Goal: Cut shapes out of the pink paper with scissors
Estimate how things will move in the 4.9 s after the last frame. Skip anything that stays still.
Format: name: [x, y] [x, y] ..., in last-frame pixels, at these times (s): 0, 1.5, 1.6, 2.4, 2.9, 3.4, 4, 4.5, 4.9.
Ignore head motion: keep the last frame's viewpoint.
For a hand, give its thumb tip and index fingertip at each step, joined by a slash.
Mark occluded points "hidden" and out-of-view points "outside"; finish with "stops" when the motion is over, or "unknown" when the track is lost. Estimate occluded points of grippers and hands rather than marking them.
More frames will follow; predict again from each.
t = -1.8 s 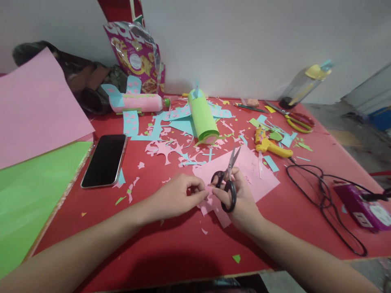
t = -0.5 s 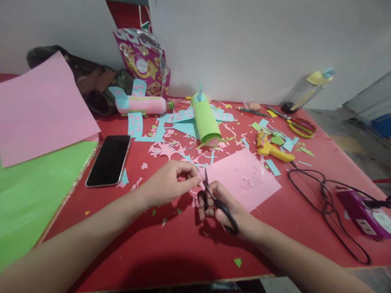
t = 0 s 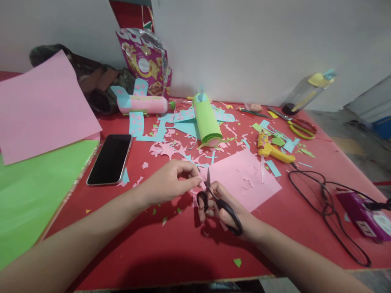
left hand: [203, 178]/[197, 187] [199, 180]/[191, 191] [199, 180]/[191, 190] [198, 181]/[190, 192] [197, 182]/[191, 190] [201, 183]/[194, 192] [199, 182]/[195, 191] [203, 183]/[197, 193] [203, 183]/[200, 193]

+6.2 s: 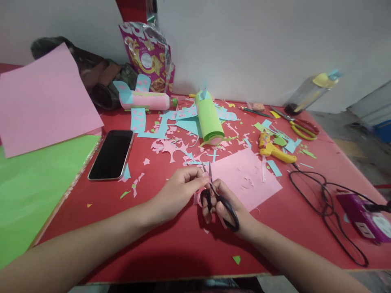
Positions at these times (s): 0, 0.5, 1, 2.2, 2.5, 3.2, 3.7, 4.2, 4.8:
black-handled scissors: [212, 188] [211, 187] [211, 188] [228, 181] [230, 179] [211, 187] stops
tiny pink paper cutout: [208, 180] [208, 179] [208, 178] [211, 190] [214, 189] [200, 166] [203, 173] stops
left hand: [211, 177]/[207, 190] [211, 177]/[206, 191] [210, 175]/[206, 187] [211, 187]/[206, 197] [215, 187]/[210, 198] [201, 163]/[197, 176] [202, 170]/[199, 181] [203, 171]/[200, 182] [202, 172]/[195, 183]
right hand: [219, 204]/[215, 199] [215, 204]/[216, 199] [214, 205]/[217, 198] [211, 192]/[225, 183] [213, 188]/[227, 182] [214, 197]/[216, 194] [218, 206]/[215, 200] stops

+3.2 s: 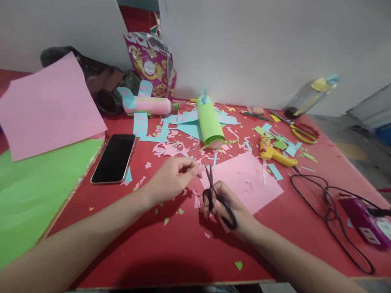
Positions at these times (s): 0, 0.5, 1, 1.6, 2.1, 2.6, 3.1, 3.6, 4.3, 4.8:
tiny pink paper cutout: [200, 170] [204, 176] [204, 177] [204, 175] [203, 175] [204, 178] [206, 180] [206, 182] stops
left hand: [202, 167]/[198, 180] [203, 174]/[200, 185] [204, 175]/[201, 186] [203, 176]/[196, 187] [203, 176]/[196, 188] [205, 179]/[199, 191] [205, 176]/[200, 189] [205, 179]/[200, 193] [210, 180]/[205, 195] [211, 181]/[208, 198]
right hand: [215, 200]/[216, 198] [219, 209]/[216, 204] [218, 208]/[216, 204] [217, 209]/[217, 205] [218, 210]/[217, 205] [218, 209]/[217, 205] [218, 208]/[217, 204] [219, 207]/[216, 205] [218, 207]/[213, 205] [219, 208]/[212, 206]

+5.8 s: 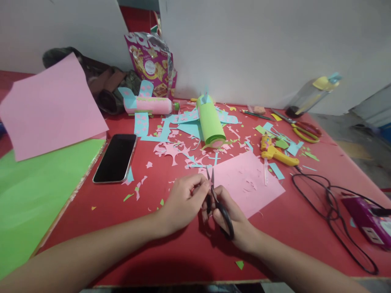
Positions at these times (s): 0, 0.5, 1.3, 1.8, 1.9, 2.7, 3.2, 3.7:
black-handled scissors: [213, 192] [213, 194] [231, 181] [235, 177] [235, 176] [231, 179] [229, 178] [227, 181]
tiny pink paper cutout: [210, 184] [209, 182] [215, 193] [200, 179] [191, 175] [185, 177] hidden hidden
left hand: [210, 182]/[205, 199] [209, 180]/[205, 196] [214, 193]/[209, 203] [200, 178]/[196, 186] [192, 176]/[188, 183] [182, 178]/[183, 181] [201, 182]/[197, 186] [212, 197]/[209, 204]
right hand: [215, 209]/[215, 206] [213, 207]/[215, 203] [216, 189]/[232, 183] [221, 184]/[237, 179] [220, 184]/[236, 179] [218, 186]/[234, 180] [216, 186]/[232, 179] [215, 190]/[229, 179]

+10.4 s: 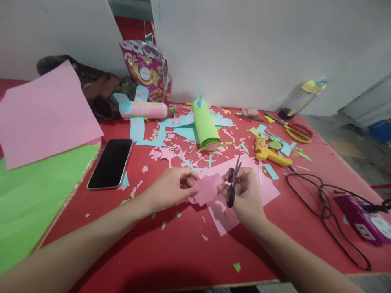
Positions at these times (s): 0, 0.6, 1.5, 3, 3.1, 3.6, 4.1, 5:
black-handled scissors: [233, 179] [231, 179] [210, 194] [208, 197] [207, 197] [205, 201] [203, 202] [197, 214]
small squarish pink paper piece: [206, 188] [203, 166] [195, 157] [198, 160] [198, 161] [198, 165] [198, 170] [189, 188]
left hand: [199, 189]/[199, 183] [201, 177]/[194, 178] [200, 171]/[193, 172] [201, 174]/[196, 170] [199, 174]/[194, 171] [197, 180]/[187, 170] [192, 186]/[189, 168] [176, 201]/[177, 186]
right hand: [220, 186]/[237, 178] [218, 187]/[233, 180] [203, 203]/[212, 197] [204, 207]/[211, 201] [203, 207]/[210, 202] [204, 212]/[209, 203] [205, 215]/[208, 206] [194, 232]/[206, 215]

